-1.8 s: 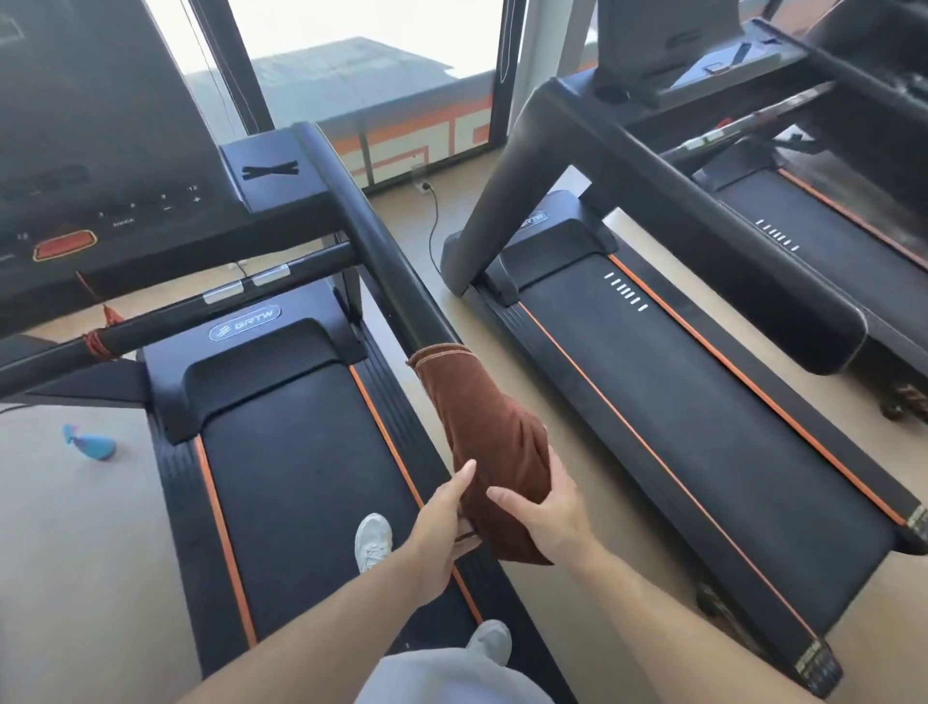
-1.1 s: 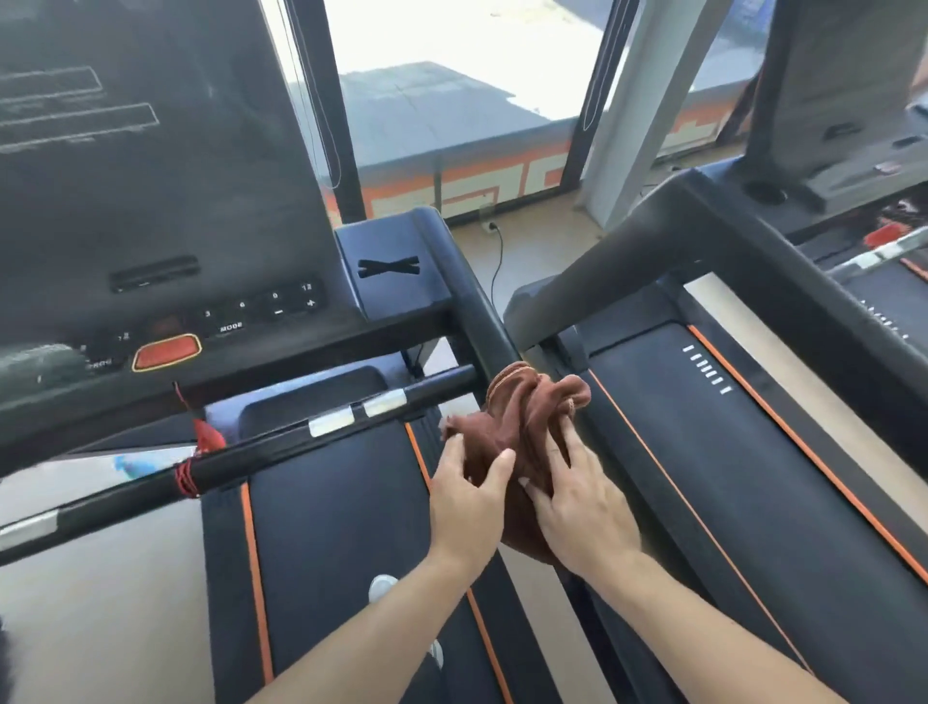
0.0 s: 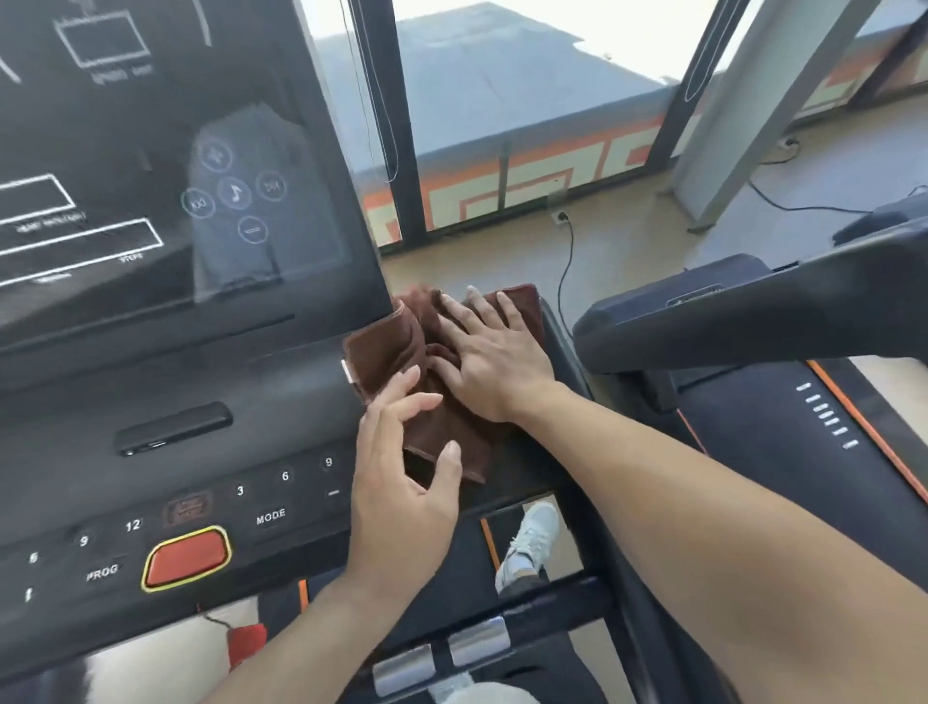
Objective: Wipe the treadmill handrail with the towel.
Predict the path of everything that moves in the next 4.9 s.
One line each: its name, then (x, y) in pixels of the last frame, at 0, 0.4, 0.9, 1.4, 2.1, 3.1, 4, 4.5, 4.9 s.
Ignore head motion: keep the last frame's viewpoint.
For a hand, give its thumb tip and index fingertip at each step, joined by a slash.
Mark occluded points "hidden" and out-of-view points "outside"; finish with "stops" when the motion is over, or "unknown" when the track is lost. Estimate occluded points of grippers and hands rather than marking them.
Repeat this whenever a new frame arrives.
brown towel: (432, 370) (458, 321) (521, 371) (486, 420) (454, 356) (484, 410) (506, 404) (515, 386) (520, 381)
left hand: (447, 446)/(441, 401) (421, 456)/(425, 423) (486, 532)/(492, 504) (477, 541)/(476, 509) (440, 497)/(449, 486) (491, 509)/(480, 445) (481, 446)/(472, 380) (508, 382)/(502, 333) (558, 410)/(511, 339)
right hand: (430, 350)/(431, 307) (471, 282)/(486, 292) (538, 388)/(561, 349) (473, 494)/(467, 426) (449, 318)/(475, 295) (490, 498)/(473, 434) (520, 492)/(530, 428) (533, 410)/(569, 352) (534, 426)/(568, 344)

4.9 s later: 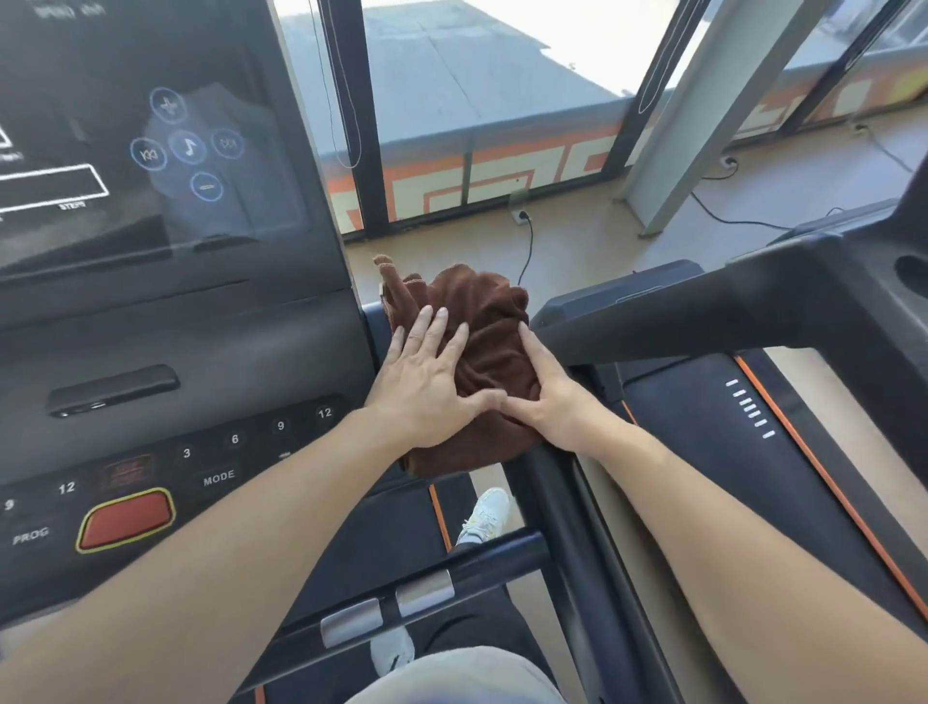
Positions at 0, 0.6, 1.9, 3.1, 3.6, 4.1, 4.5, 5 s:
brown towel: (471, 356) (446, 385) (295, 540) (384, 609) outside outside outside outside
left hand: (505, 382)/(464, 316) (469, 542)/(472, 453) (271, 668)/(251, 601) outside outside outside outside outside
right hand: (483, 398)/(517, 323) (472, 444)/(464, 371) (328, 541)/(297, 534) outside/(350, 629) outside outside outside outside

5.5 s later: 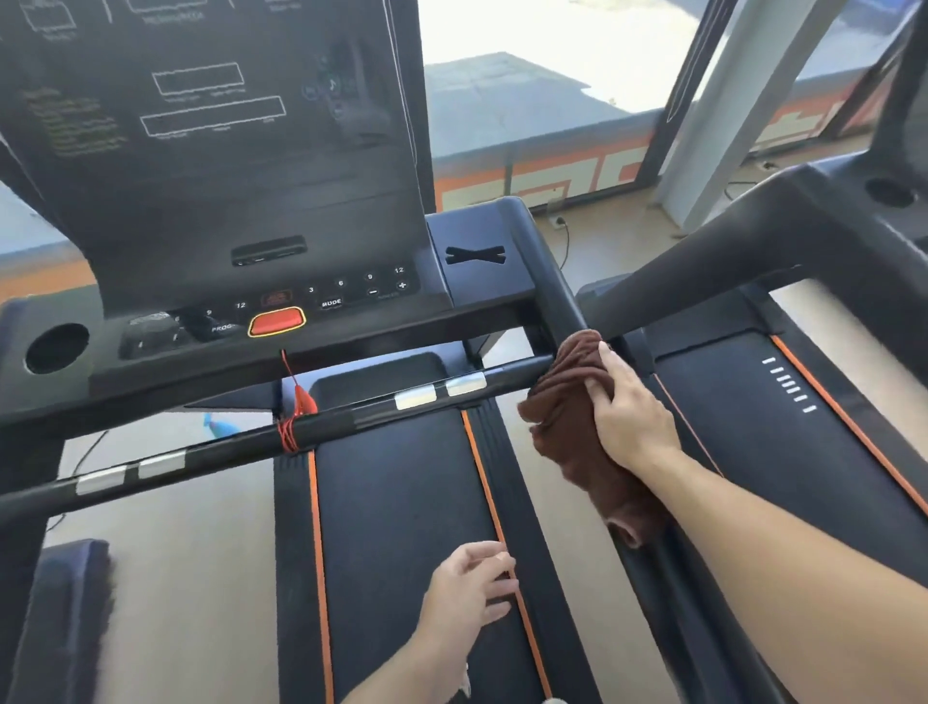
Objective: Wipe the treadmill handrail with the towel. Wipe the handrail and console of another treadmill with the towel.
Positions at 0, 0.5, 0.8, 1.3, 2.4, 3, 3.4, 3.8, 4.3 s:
brown towel: (583, 428) (653, 542) (725, 689) outside outside outside outside outside outside
left hand: (503, 561)/(505, 553) (575, 538)/(582, 537) (736, 684)/(739, 665) outside outside outside outside outside outside
right hand: (590, 374)/(599, 342) (697, 521)/(681, 530) (762, 685)/(759, 686) outside outside outside outside outside outside

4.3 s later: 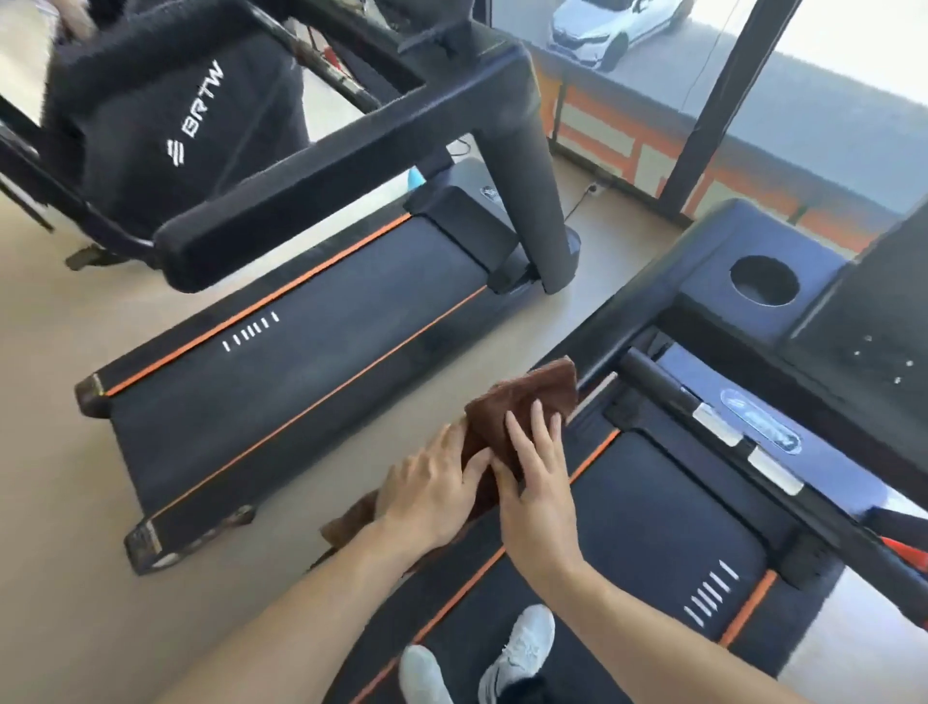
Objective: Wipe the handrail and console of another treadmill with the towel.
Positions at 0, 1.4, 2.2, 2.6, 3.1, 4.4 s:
brown towel: (490, 443) (508, 428) (334, 595) (368, 572) (580, 378) (702, 313)
left hand: (485, 446)/(470, 412) (438, 450)/(406, 427) (174, 613)/(190, 590) (276, 488)/(299, 484) (583, 351)/(576, 333) (692, 306)/(665, 250)
right hand: (499, 458)/(508, 409) (517, 367)/(534, 366) (332, 662)/(302, 598) (377, 589)/(348, 516) (584, 299)/(591, 314) (727, 308)/(721, 274)

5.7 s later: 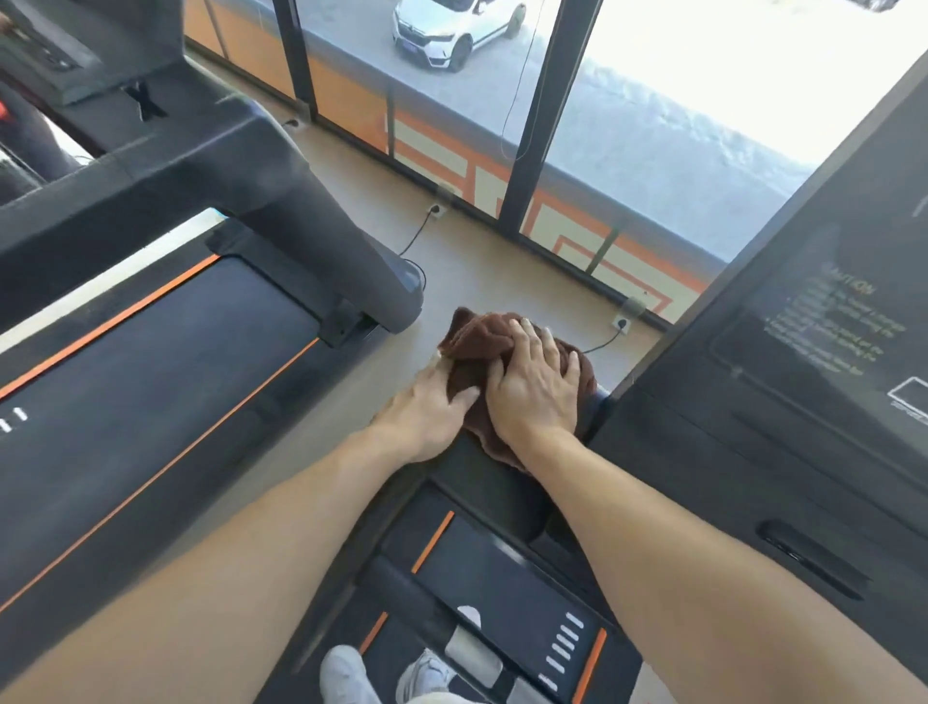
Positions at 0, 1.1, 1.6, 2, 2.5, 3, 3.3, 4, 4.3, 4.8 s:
brown towel: (496, 370) (350, 674) outside outside (443, 645) (408, 661) outside (508, 660) (408, 606) (437, 660)
left hand: (473, 385)/(452, 356) (343, 676)/(337, 627) outside outside outside outside outside outside outside outside
right hand: (498, 353)/(513, 321) outside/(364, 665) (482, 666)/(487, 613) outside (444, 686)/(480, 638) (371, 601)/(391, 619) outside outside/(531, 669) (460, 648)/(433, 581) (415, 614)/(421, 628)

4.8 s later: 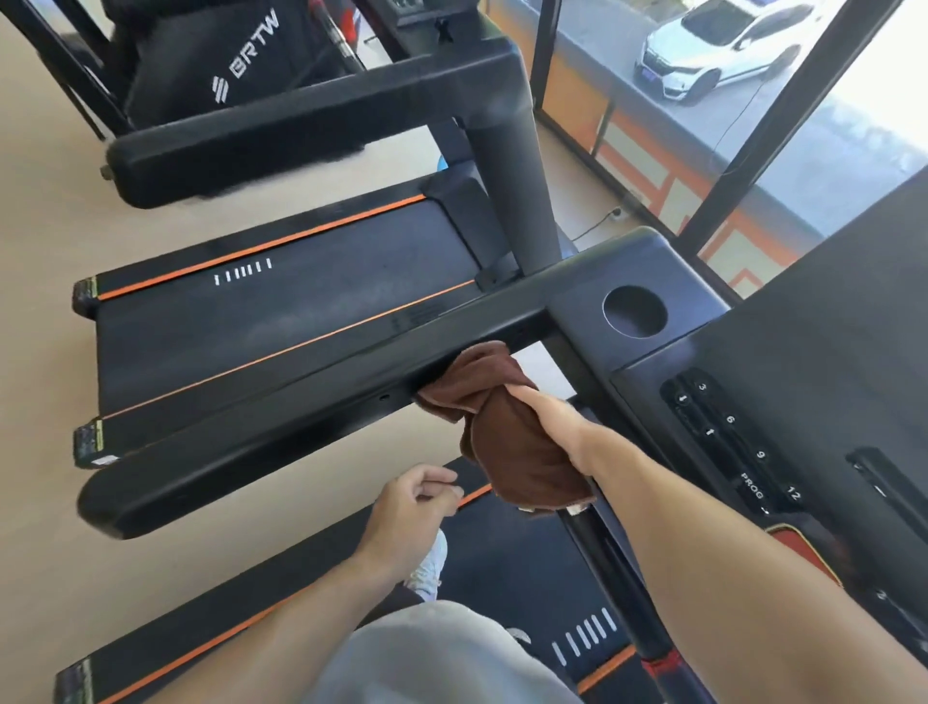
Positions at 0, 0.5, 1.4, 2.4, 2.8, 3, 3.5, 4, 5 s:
brown towel: (505, 428) (559, 513) (579, 513) outside outside outside outside outside outside
left hand: (457, 487)/(459, 477) (535, 566)/(536, 559) (572, 469)/(551, 431) (689, 686)/(690, 654) (677, 645)/(680, 642) (682, 650)/(681, 648) (650, 617)/(678, 606) outside outside
right hand: (504, 382)/(501, 408) (554, 513)/(561, 518) (604, 515)/(609, 525) outside outside outside outside/(712, 677) outside outside

